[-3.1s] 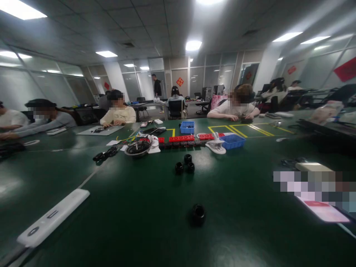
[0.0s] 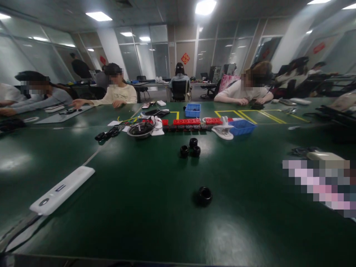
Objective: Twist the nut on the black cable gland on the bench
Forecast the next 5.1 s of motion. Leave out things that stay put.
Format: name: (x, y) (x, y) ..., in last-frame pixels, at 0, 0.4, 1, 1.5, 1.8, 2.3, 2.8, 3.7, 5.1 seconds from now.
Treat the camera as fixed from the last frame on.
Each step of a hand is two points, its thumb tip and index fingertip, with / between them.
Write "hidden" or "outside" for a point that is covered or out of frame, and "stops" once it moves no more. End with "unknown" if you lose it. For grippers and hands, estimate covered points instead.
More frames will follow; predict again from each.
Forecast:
black cable gland with nut: (205, 196) (205, 196) (205, 196) (202, 194) (200, 193) (198, 192) (199, 187) hidden (202, 186)

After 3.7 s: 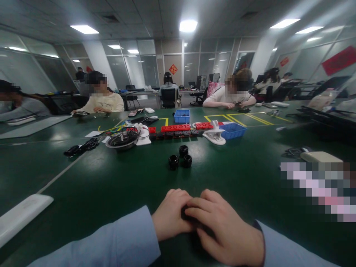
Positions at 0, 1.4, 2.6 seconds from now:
right hand: (200, 230)/(186, 220) (203, 199)/(195, 174) (195, 218)/(193, 206)

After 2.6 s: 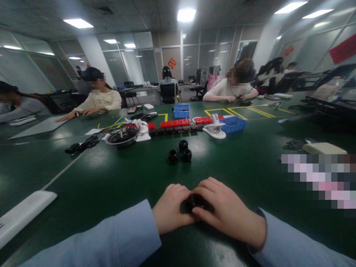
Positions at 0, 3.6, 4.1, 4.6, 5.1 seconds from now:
left hand: (198, 217)/(192, 204) (191, 207)/(185, 171) (197, 225)/(196, 197) (195, 215)/(198, 199) (196, 217)/(196, 200)
right hand: (195, 210)/(193, 198) (223, 161)/(213, 157) (197, 186)/(195, 184) (193, 207)/(195, 196) (194, 211)/(188, 199)

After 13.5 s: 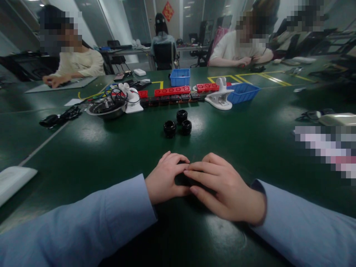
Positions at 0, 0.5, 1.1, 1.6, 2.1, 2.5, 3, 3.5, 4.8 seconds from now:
black cable gland with nut: (186, 179) (195, 176) (196, 177) (198, 176) (196, 177) (196, 176) (196, 177) (196, 175) (191, 182)
right hand: (194, 185)/(184, 178) (199, 200)/(201, 207) (201, 151)/(199, 141) (191, 187)/(189, 165) (191, 186)/(191, 168) (191, 186)/(192, 168) (191, 187)/(191, 169) (192, 186)/(190, 165) (191, 193)/(180, 174)

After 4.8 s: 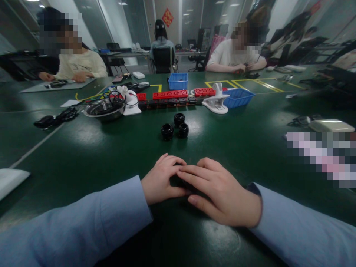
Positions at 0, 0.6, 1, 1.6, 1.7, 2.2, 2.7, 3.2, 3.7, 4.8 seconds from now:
black cable gland with nut: (187, 185) (191, 178) (191, 179) (190, 178) (189, 178) (191, 174) (190, 174) (191, 174) (190, 173) (187, 177)
right hand: (187, 195)/(177, 176) (193, 204)/(197, 207) (200, 157)/(200, 155) (196, 172)/(192, 166) (193, 177)/(189, 167) (188, 185)/(187, 166) (186, 187)/(186, 166) (186, 186)/(189, 167) (182, 186)/(195, 168) (185, 191)/(181, 171)

